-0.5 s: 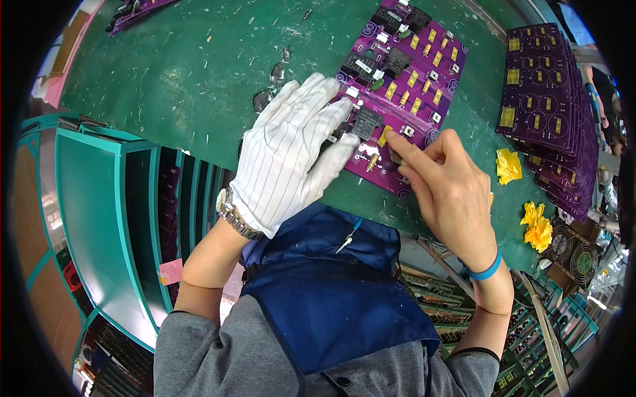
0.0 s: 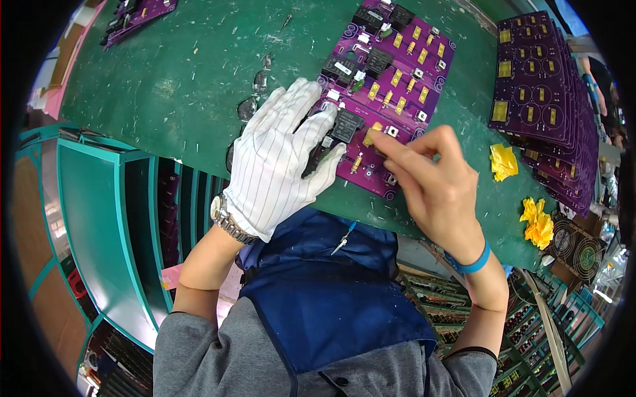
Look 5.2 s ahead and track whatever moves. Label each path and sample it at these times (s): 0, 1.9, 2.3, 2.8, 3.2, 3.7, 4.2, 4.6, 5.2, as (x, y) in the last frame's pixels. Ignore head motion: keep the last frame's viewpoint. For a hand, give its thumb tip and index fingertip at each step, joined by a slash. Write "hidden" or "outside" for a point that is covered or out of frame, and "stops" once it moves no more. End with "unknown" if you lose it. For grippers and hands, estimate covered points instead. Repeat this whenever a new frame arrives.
purple circuit board panel with components: (379, 106) (375, 111) (376, 113) (374, 114) (371, 110) (371, 109) (371, 108) (377, 107) (369, 126)
small bunch of yellow tape pieces: (373, 133) (393, 114) (375, 167) (395, 127) (369, 97) (398, 84) (432, 89) (423, 113) (424, 104)
left hand: (331, 149)/(332, 109) (334, 138)/(344, 94) stops
right hand: (394, 167)/(379, 137) (407, 148)/(396, 117) (397, 200)/(378, 174) (409, 161)/(391, 135) (386, 133)/(372, 108) (414, 114)/(401, 89) (440, 123)/(429, 91) (430, 142)/(417, 114) (452, 157)/(452, 125)

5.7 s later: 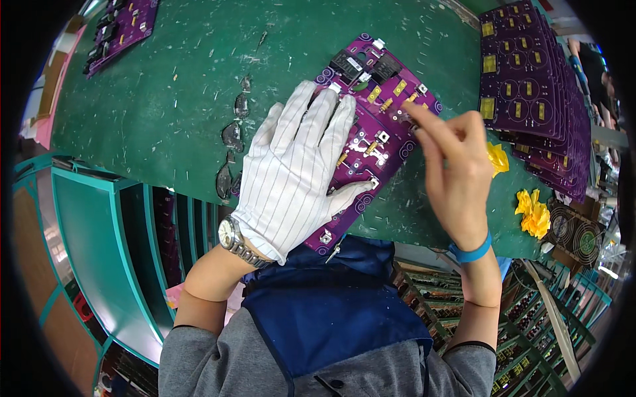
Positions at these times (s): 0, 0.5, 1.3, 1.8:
small bunch of yellow tape pieces: (408, 102) (378, 91) (428, 96) (474, 106)
right hand: (416, 136)/(407, 108) (393, 117)/(383, 96) (442, 124)/(432, 98) (480, 142)/(476, 112)

